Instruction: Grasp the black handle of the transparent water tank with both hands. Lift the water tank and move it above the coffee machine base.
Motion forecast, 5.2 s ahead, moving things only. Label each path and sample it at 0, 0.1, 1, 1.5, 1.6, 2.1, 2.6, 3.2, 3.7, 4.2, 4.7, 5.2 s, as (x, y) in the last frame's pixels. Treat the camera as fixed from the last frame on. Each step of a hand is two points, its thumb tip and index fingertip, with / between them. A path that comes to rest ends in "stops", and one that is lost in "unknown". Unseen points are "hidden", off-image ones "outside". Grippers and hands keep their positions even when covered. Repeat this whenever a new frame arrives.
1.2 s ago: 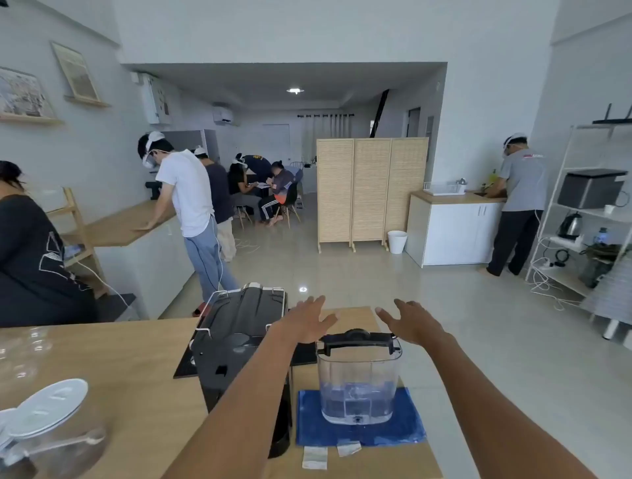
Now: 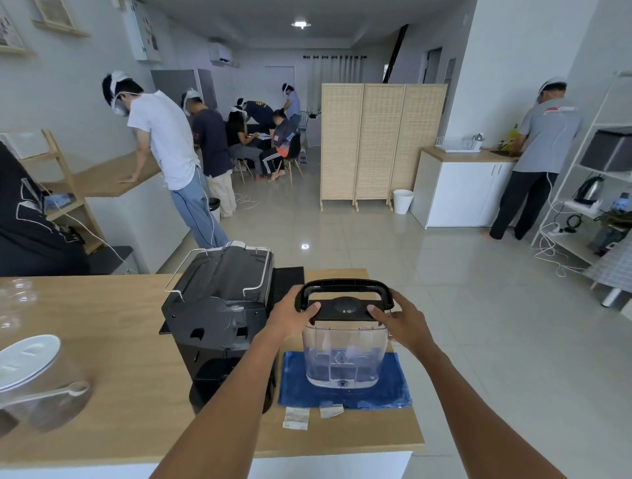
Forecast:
transparent water tank with black lid and handle: (345, 341) (344, 341) (345, 341) (345, 340) (345, 340) (347, 343) (345, 344) (345, 344) (345, 342) (345, 342) (343, 339) (298, 339)
left hand: (319, 304)/(311, 290) (319, 305)/(310, 289) (329, 322)/(309, 280) (323, 318)/(310, 281) (321, 318)/(310, 284) (310, 284)/(313, 291) (319, 302)/(309, 298) (325, 317)/(313, 292) (325, 321)/(313, 292) (330, 336)/(318, 294) (325, 329)/(312, 288) (272, 336)/(251, 283)
right hand: (369, 307)/(380, 290) (370, 308)/(383, 286) (375, 306)/(388, 281) (370, 313)/(383, 285) (369, 315)/(382, 289) (391, 286)/(383, 295) (374, 300)/(384, 291) (368, 309)/(375, 292) (372, 318)/(378, 292) (361, 346)/(374, 301) (359, 342)/(372, 294) (319, 343)/(332, 281)

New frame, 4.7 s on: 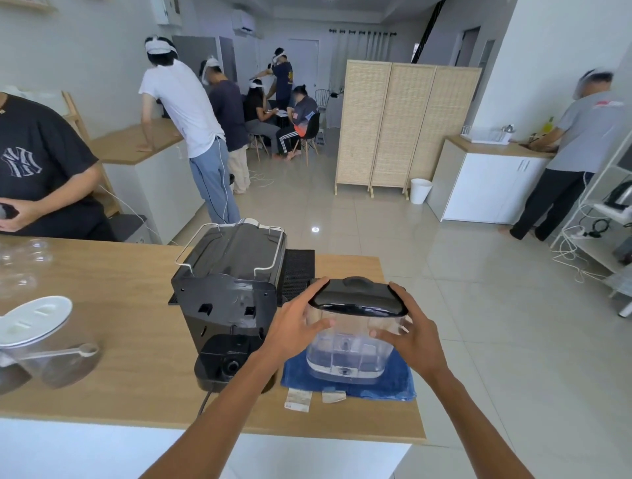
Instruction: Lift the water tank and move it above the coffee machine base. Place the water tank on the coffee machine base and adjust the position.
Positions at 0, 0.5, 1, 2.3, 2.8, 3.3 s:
transparent water tank with black lid and handle: (353, 329) (310, 324) (238, 323) (229, 333) stops
left hand: (336, 317)/(325, 273) (282, 321)/(264, 264) (197, 315)/(173, 262) (187, 318)/(169, 276) (175, 339)/(154, 301) (174, 418)/(173, 382)
right hand: (370, 333)/(388, 286) (330, 331)/(348, 269) (242, 326)/(272, 264) (227, 331)/(266, 278) (234, 347)/(282, 307) (245, 412)/(287, 380)

